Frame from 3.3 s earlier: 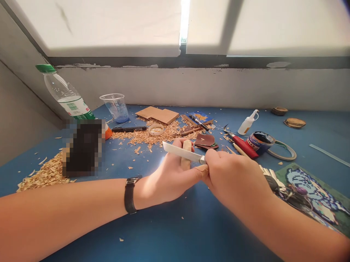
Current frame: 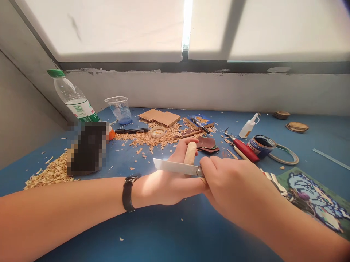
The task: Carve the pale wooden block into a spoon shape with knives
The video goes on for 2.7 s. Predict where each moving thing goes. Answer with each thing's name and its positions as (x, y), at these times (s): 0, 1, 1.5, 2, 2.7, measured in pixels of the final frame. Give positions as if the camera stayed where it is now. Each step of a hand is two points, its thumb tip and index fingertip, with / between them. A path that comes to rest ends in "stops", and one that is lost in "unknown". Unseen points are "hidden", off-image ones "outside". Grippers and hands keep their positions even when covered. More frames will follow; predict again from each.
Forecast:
pale wooden block: (190, 157) (184, 165) (191, 162) (191, 160) (190, 159)
carving knife with a long steel blade and red handle: (195, 171) (197, 160) (192, 172) (192, 170) (192, 168)
left hand: (208, 181)/(208, 168) (207, 176)/(193, 166) (209, 183)/(202, 167) unknown
right hand: (215, 176)/(214, 184) (210, 169)/(213, 172) (210, 174)/(207, 174) (210, 173)/(207, 176) (207, 173)/(208, 176)

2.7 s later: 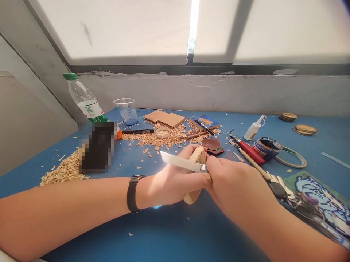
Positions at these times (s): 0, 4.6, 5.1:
pale wooden block: (197, 159) (195, 169) (195, 173)
left hand: (211, 182)/(205, 162) (217, 175)/(204, 173) (217, 178)/(208, 170)
right hand: (213, 174)/(213, 177) (219, 169)/(219, 172) (217, 171)/(218, 173)

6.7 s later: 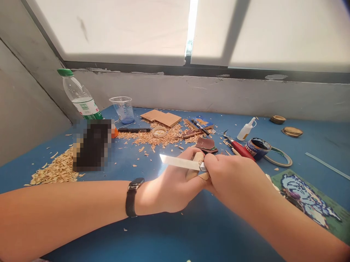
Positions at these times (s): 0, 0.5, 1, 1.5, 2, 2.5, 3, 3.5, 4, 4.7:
pale wooden block: (192, 174) (193, 169) (193, 164) (196, 165) (194, 164) (188, 180) (193, 177) (189, 182) stops
carving knife with a long steel blade and red handle: (197, 166) (202, 161) (199, 176) (200, 177) (199, 177) (203, 165) (197, 173) (199, 171) (200, 171) (202, 165)
right hand: (214, 174)/(215, 176) (211, 170)/(216, 174) (202, 188)/(210, 189) (195, 185)/(210, 188) (192, 184)/(210, 187) (185, 184)/(216, 181) (196, 184)/(207, 189) (190, 180)/(213, 184) (190, 185)/(211, 186) (186, 185)/(217, 182)

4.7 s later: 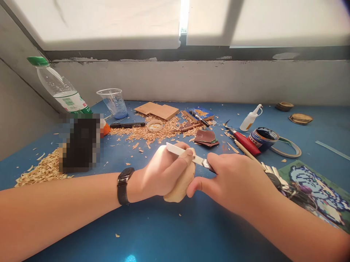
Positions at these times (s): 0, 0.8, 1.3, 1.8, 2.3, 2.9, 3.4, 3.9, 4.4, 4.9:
carving knife with a long steel blade and red handle: (200, 161) (197, 166) (197, 170) (201, 160) (198, 170) (200, 163) (202, 158) (198, 167) (200, 162) (198, 163)
left hand: (193, 150)/(186, 167) (195, 154)/(189, 168) (194, 159)/(188, 169) (194, 150)/(190, 166) (192, 162)/(191, 171) (193, 152)/(190, 169) (195, 150)/(191, 166) (193, 159)/(195, 170) (195, 152)/(191, 168) (193, 155)/(193, 164)
right hand: (182, 184)/(218, 179) (186, 182)/(217, 182) (190, 186)/(209, 186) (182, 183)/(221, 179) (188, 189)/(212, 186) (184, 190)/(219, 181) (186, 187)/(221, 176) (188, 189)/(215, 186) (183, 190)/(215, 181) (186, 178)/(218, 181)

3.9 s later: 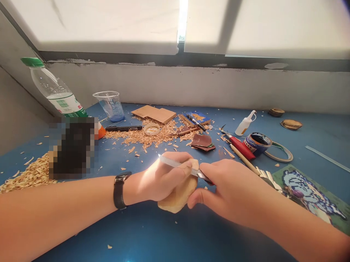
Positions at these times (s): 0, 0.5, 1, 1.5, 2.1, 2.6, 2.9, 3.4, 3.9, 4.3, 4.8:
pale wooden block: (180, 191) (178, 190) (179, 186) (173, 182) (184, 189) (164, 193) (171, 179) (170, 182) (170, 179) (173, 178) (173, 174)
carving knife with a long steel blade and red handle: (196, 172) (197, 167) (195, 168) (202, 157) (206, 149) (204, 153) (201, 156) (200, 157) (196, 161) (201, 157) (214, 154)
left hand: (190, 164)/(192, 175) (192, 157)/(189, 174) (190, 160)/(190, 169) (189, 158)/(183, 164) (173, 255)/(188, 170) (138, 166)/(200, 173) (181, 175)/(184, 160) (171, 171)/(187, 152) (181, 169)/(187, 154) (172, 155)/(184, 152) (170, 143)/(183, 152)
right hand: (185, 195)/(212, 192) (180, 197)/(212, 187) (183, 184)/(215, 187) (193, 165)/(218, 177) (200, 157)/(219, 168) (198, 162)/(216, 171) (196, 164)/(216, 174) (197, 165)/(212, 174) (199, 167)/(210, 182) (201, 164)/(221, 180) (215, 162)/(238, 171)

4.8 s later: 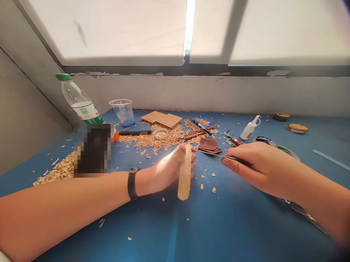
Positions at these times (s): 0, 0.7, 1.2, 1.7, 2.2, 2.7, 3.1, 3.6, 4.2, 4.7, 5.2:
pale wooden block: (185, 173) (185, 172) (186, 173) (185, 173) (187, 173) (191, 173) (191, 172) (195, 176) (196, 176) (198, 172) hidden
carving knife with a long steel blade and red handle: (222, 156) (223, 158) (223, 158) (224, 160) (226, 161) (225, 160) (224, 164) (216, 168) (214, 174) (210, 184) (205, 184)
left hand: (183, 145)/(193, 153) (183, 140)/(193, 152) (183, 141)/(193, 153) (183, 140)/(194, 152) (187, 142)/(195, 154) (182, 148)/(197, 154) (206, 187)/(199, 148) (214, 194)/(202, 152) (216, 198)/(212, 149) (214, 205)/(212, 150) unknown
right hand: (223, 162)/(246, 171) (226, 164)/(250, 171) (226, 163)/(250, 171) (229, 167)/(256, 174) (230, 167)/(257, 177) (229, 167)/(255, 176) (226, 171)/(254, 182) (218, 174)/(245, 189) (211, 181)/(232, 190) (213, 188)/(227, 198) (205, 190)/(217, 196)

